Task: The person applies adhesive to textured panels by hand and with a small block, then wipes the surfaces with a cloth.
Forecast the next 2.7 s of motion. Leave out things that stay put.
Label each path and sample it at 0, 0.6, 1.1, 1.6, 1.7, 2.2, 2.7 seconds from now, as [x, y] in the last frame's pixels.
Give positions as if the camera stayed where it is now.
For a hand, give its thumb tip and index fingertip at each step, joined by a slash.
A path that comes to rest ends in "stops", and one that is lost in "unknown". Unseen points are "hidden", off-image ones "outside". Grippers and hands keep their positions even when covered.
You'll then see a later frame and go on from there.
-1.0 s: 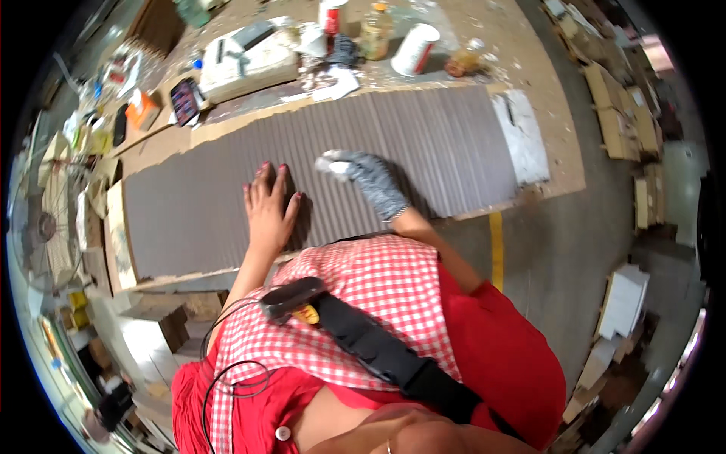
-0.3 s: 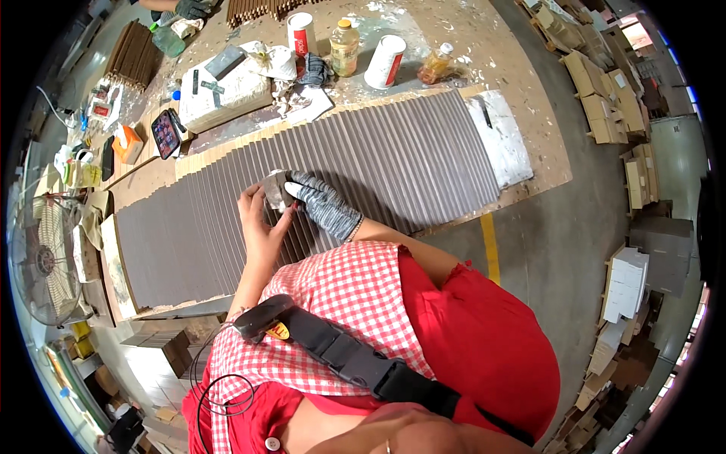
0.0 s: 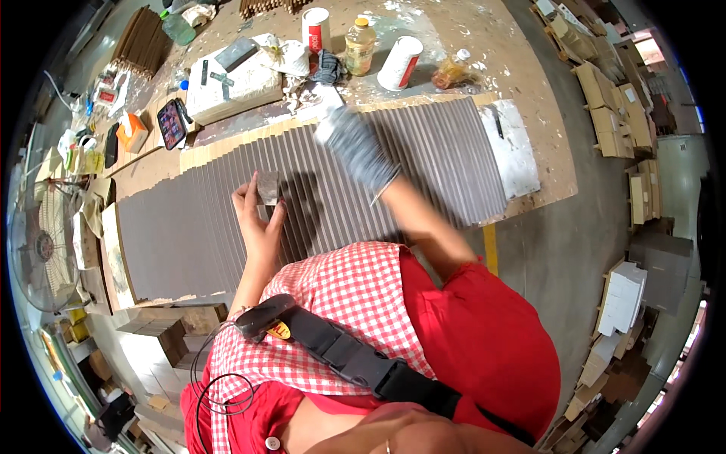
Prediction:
small gray block: [268, 187] [280, 193] [263, 198] [290, 195] [292, 196] [302, 193] [294, 195]
tall white cup with red label: [400, 62] [398, 63] [326, 84] [290, 157] [288, 159] [301, 159] [301, 159]
left hand: [279, 205]/[259, 176] [283, 213]/[271, 181] [282, 211]/[255, 183] [298, 214]/[279, 184] [297, 217]/[281, 186] [306, 216]/[289, 185] [297, 217]/[286, 185]
right hand: [337, 117]/[328, 104] [401, 46]/[413, 35] [376, 81]/[376, 68] [333, 139]/[329, 127] [348, 123]/[345, 113] [496, 117]/[505, 125] [485, 95]/[486, 93]

